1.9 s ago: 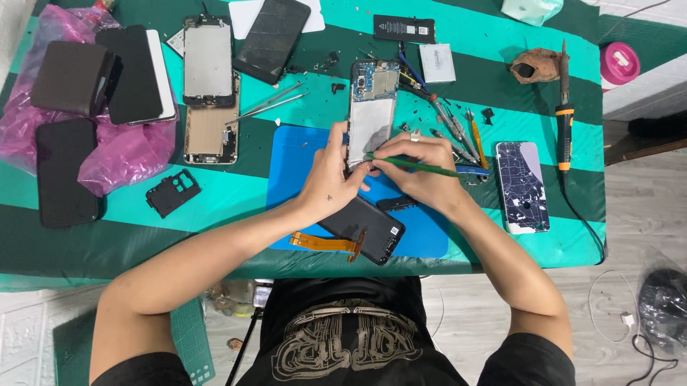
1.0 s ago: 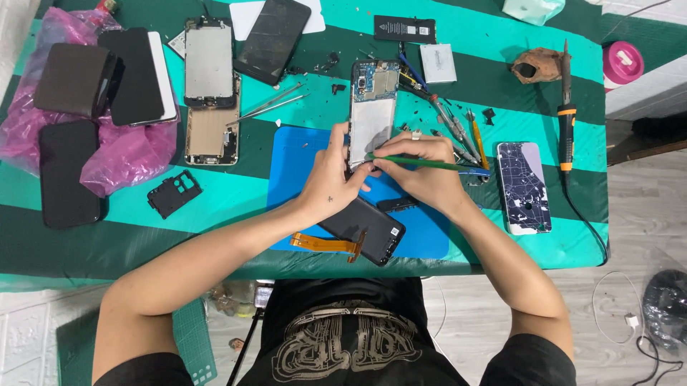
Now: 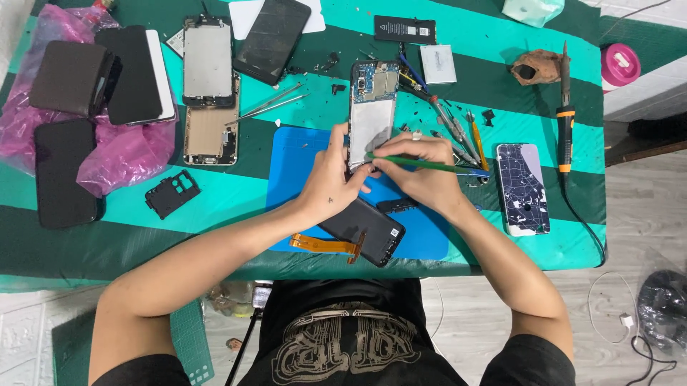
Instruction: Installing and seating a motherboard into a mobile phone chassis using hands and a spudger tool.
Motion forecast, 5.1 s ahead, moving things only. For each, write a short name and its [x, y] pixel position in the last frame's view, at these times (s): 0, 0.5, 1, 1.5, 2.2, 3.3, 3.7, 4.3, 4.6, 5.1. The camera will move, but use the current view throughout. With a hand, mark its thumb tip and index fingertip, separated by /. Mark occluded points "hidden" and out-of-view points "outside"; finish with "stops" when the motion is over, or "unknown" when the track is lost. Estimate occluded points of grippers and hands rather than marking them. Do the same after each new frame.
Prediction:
green plastic spudger: [425, 164] [424, 163] [427, 161] [435, 156] [429, 163] [426, 164] [427, 162] [431, 159] [430, 161] [458, 150]
right hand: [375, 160]/[373, 158] [376, 155]/[373, 152] [381, 149]/[378, 149] [388, 158]/[388, 148] [380, 157]/[382, 152] [379, 153]/[385, 149] [380, 151]/[384, 147] [379, 148]/[385, 141] [381, 147]/[383, 143] [410, 127]/[417, 123]

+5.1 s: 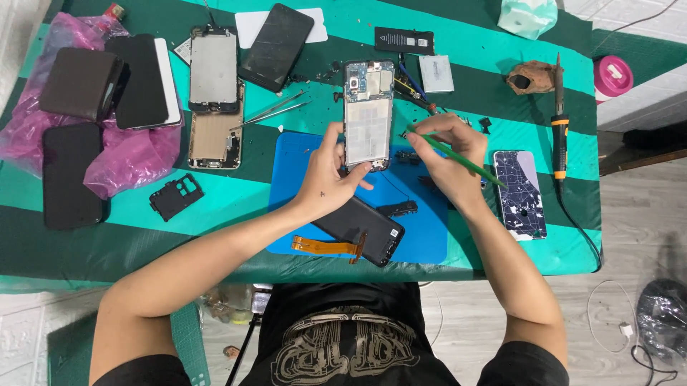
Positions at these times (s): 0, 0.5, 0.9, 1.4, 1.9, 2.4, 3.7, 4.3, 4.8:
open phone chassis with blue motherboard: [368, 116] [374, 116] [373, 115] [376, 120] [380, 123] [378, 145] stops
green plastic spudger: [456, 157] [455, 160] [464, 153] [473, 153] [481, 149] [465, 159] [461, 160] [449, 164] [443, 170]
left hand: [367, 163]/[359, 132] [367, 166]/[363, 128] [366, 166]/[363, 127] [367, 168]/[366, 128] [369, 171]/[369, 132] [366, 187]/[380, 141] [378, 194]/[385, 136] [385, 190]/[388, 152] [384, 190]/[385, 146]
right hand: [410, 133]/[416, 130] [401, 145]/[406, 139] [403, 144]/[413, 136] [410, 143]/[418, 131] [418, 132]/[430, 123] [414, 140]/[423, 136] [408, 148]/[417, 148] [407, 152]/[416, 149] [400, 153]/[407, 150]

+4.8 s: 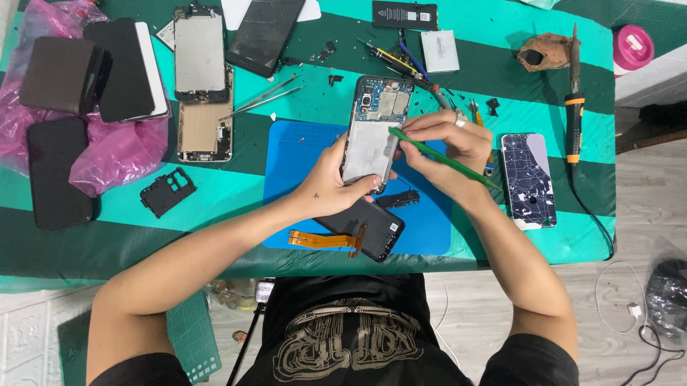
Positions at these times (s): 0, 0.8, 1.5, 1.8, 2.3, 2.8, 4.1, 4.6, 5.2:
open phone chassis with blue motherboard: [376, 133] [376, 132] [365, 127] [361, 123] [355, 124] [357, 117] [369, 108] [342, 95] [316, 76]
green plastic spudger: [445, 160] [446, 163] [491, 126] [451, 110] [454, 108] stops
small blue circuit board: [411, 146] [411, 146] [411, 146] [411, 146] [410, 144] [413, 127] [417, 125] [416, 116] [392, 152]
left hand: [383, 181]/[383, 134] [381, 181]/[383, 133] [345, 145]/[385, 123] [340, 144]/[378, 120] [357, 153]/[350, 101] [334, 131]/[363, 104] [346, 134]/[363, 100] [331, 136]/[342, 94] [328, 124]/[315, 74]
right hand: [400, 140]/[407, 138] [400, 141]/[409, 140] [444, 123]/[453, 157] [444, 118]/[454, 98] [411, 147]/[412, 135] [406, 134]/[413, 126] [420, 134]/[431, 117] [429, 122]/[433, 108] [395, 165]/[393, 161]

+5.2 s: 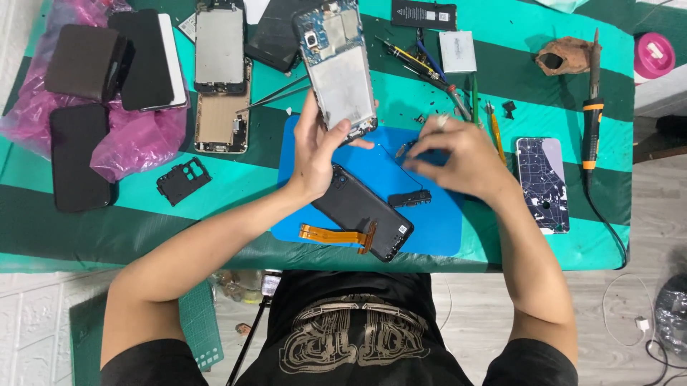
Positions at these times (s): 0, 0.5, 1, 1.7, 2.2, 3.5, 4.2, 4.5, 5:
open phone chassis with blue motherboard: [336, 71] [348, 75] [352, 77] [354, 78] [356, 80] [363, 89] [372, 99] [376, 105] [377, 104]
left hand: [346, 120]/[335, 69] [357, 129]/[344, 76] [361, 134]/[350, 79] [362, 135]/[351, 82] [361, 137]/[352, 84] [359, 139]/[358, 86] [357, 141]/[364, 93] [354, 141]/[368, 100] [355, 141]/[371, 103]
right hand: [409, 164]/[408, 159] [413, 168]/[413, 163] [415, 169]/[405, 148] [415, 152]/[407, 141] [405, 152]/[407, 149] [403, 151]/[408, 149] [407, 143]/[410, 144] [408, 144]/[411, 148] [404, 145]/[405, 147]

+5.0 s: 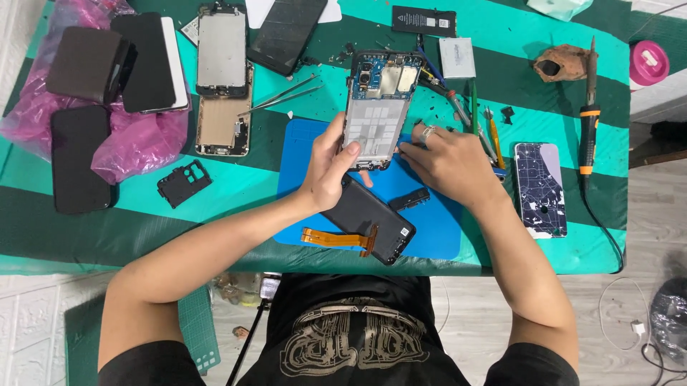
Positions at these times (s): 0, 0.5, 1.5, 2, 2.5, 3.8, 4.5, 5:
open phone chassis with blue motherboard: [379, 109] [380, 110] [365, 101] [288, 48] [313, 53] [326, 60] [329, 62] [331, 64]
left hand: [356, 146]/[372, 108] [357, 146]/[372, 110] [356, 138]/[358, 98] [297, 77]/[273, 42] [326, 89]/[306, 56] [334, 95]/[317, 59] [336, 96]/[321, 62] [337, 98]/[325, 65]
right hand: [404, 150]/[405, 152] [405, 145]/[409, 150] [401, 166]/[406, 164] [419, 134]/[421, 141] [364, 165]/[351, 153] [377, 168]/[374, 151] [373, 179]/[369, 171] [372, 178]/[366, 169]

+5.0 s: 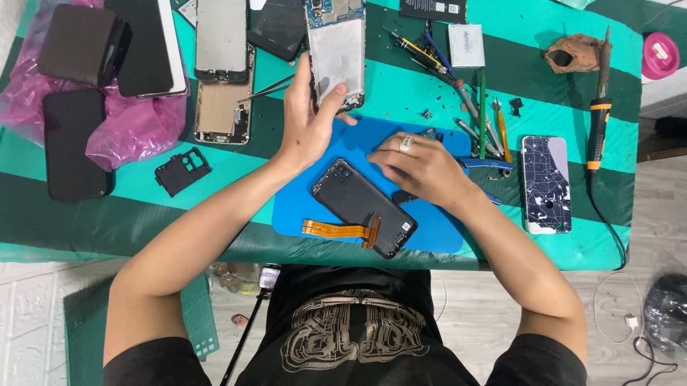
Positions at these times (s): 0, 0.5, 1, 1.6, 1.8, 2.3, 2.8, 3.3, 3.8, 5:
open phone chassis with blue motherboard: [337, 47] [339, 48] [340, 50] [347, 52] [352, 55] [352, 54] [316, 35] [290, 21] [318, 35] [339, 46]
left hand: [343, 85]/[330, 48] [343, 86]/[334, 55] [344, 87]/[336, 57] [347, 91]/[340, 55] [350, 93]/[345, 63] [347, 92]/[344, 59] [312, 63]/[314, 35] [289, 51]/[289, 17] [316, 67]/[311, 33] [315, 82]/[313, 44]
right hand: [376, 169]/[371, 159] [379, 172]/[368, 163] [379, 174]/[376, 170] [392, 184]/[391, 180] [396, 183]/[392, 180] [413, 186]/[389, 172] [379, 154]/[377, 141] [338, 135]/[328, 122] [415, 153]/[410, 145] [395, 169]/[395, 164]

